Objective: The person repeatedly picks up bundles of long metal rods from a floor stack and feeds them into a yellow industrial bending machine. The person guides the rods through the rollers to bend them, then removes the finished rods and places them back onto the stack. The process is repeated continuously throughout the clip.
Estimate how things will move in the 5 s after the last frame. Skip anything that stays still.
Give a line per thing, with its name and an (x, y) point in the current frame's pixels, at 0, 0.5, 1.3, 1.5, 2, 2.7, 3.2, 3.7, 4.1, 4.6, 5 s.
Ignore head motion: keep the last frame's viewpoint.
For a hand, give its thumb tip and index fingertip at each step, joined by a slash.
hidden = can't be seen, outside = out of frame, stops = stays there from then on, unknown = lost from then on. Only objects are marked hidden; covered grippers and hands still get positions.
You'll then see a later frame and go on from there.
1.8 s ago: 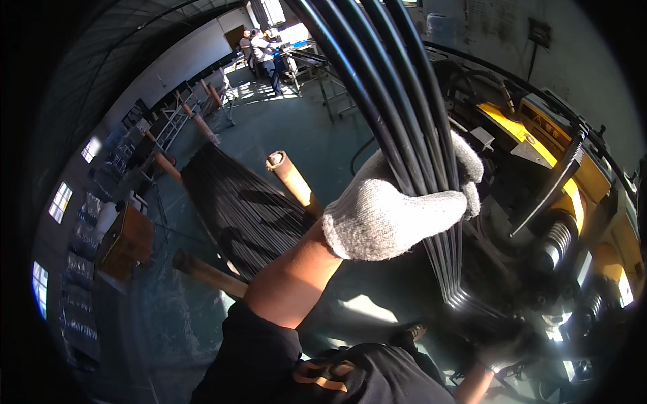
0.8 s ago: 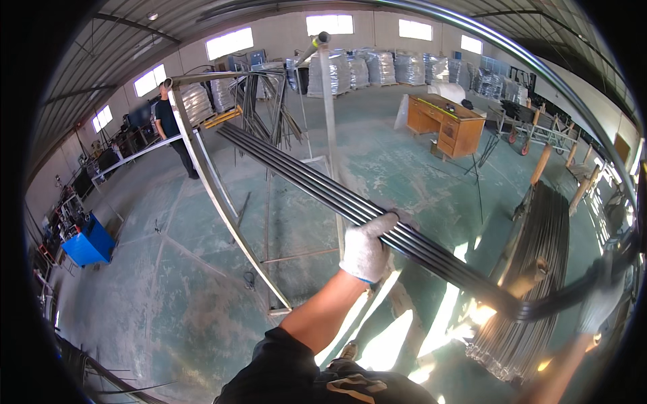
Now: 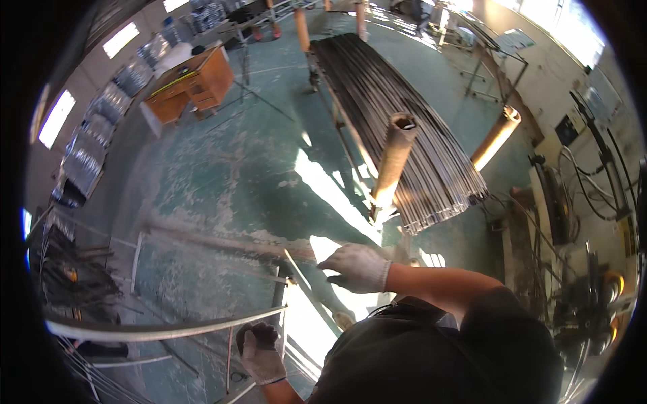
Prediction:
bundle of dark metal rods: hidden hidden hidden hidden (430, 126) (484, 212) (551, 253) (590, 263) (591, 275) (589, 291) (585, 294)
left hand: (244, 333)/(249, 325) (396, 112)/(391, 112) (402, 114)/(398, 114) (404, 113)/(401, 114) (442, 131)/(444, 128) (475, 171)/(477, 176) (563, 153)/(564, 156) (593, 167)/(594, 170) (584, 182)/(585, 187) (582, 208)/(582, 213) (580, 203)/(581, 208)
right hand: (331, 280)/(322, 266) (462, 194)/(476, 186) (465, 181)/(468, 184) (459, 181)/(463, 183) (461, 178)/(463, 191) (509, 316)/(507, 321) (520, 399)/(520, 402) (568, 359)/(564, 358) (580, 337)/(581, 337) (588, 338)/(588, 333) (585, 340)/(585, 334)

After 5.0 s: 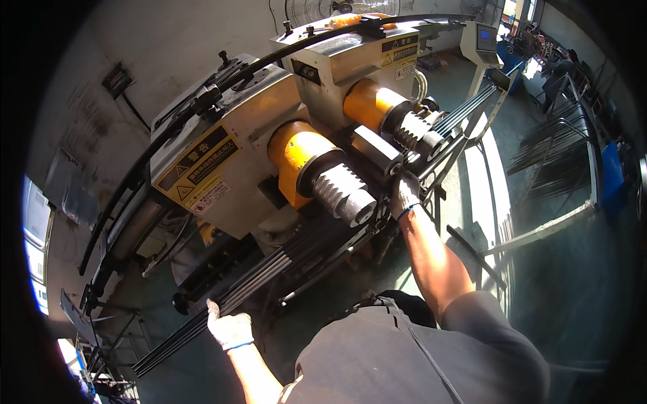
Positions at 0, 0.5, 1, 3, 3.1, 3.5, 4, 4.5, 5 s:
bundle of dark metal rods: (339, 224) (340, 225) (330, 230) (310, 245) (327, 233) (368, 229) (368, 248) (382, 197) (369, 193)
left hand: (211, 300)/(216, 292) (223, 292)/(235, 308) (223, 295)/(236, 312) (149, 362)/(153, 352) (148, 362)/(152, 351) (185, 368)/(191, 354) (244, 315)/(254, 304) (235, 301)/(245, 290) (193, 326)/(203, 336)
right hand: (397, 164)/(388, 170) (394, 164)/(384, 174) (407, 169)/(394, 178) (406, 270)/(404, 279) (398, 273)/(399, 281) (389, 261)/(394, 267) (411, 243)/(407, 241) (402, 220)/(400, 217) (421, 190)/(419, 188)

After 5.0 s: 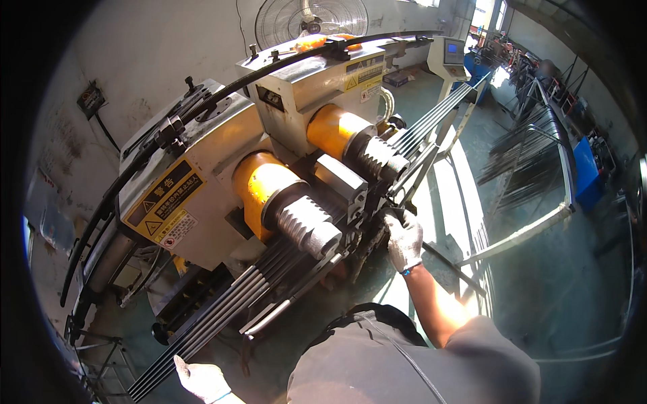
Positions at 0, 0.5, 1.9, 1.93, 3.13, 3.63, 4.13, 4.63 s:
bundle of dark metal rods: (339, 217) (346, 214) (315, 246) (314, 246) (342, 213) (355, 208) (333, 218) (351, 215)
left hand: (175, 358)/(185, 367) (83, 319)/(87, 307) (163, 27)/(171, 31) (160, 30)/(167, 35) (168, 83)/(172, 77) (193, 105)/(183, 107) (188, 104)/(188, 106) (191, 107)/(193, 103)
right hand: (390, 213)/(388, 211) (460, 112)/(461, 111) outside outside outside (401, 196)/(402, 188) (355, 197)/(347, 189) (351, 203)/(347, 203)

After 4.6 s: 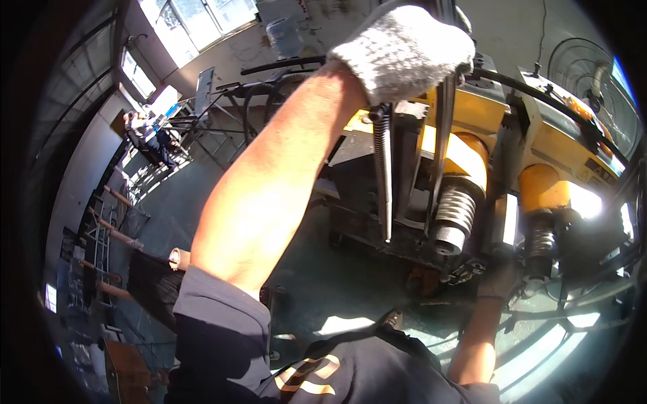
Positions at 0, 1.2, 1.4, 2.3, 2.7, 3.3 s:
bundle of dark metal rods: (480, 258) outside hidden hidden hidden hidden
left hand: (445, 55)/(449, 53) outside unknown
right hand: (491, 253)/(489, 249) (248, 320)/(257, 298) (170, 402)/(167, 380) unknown

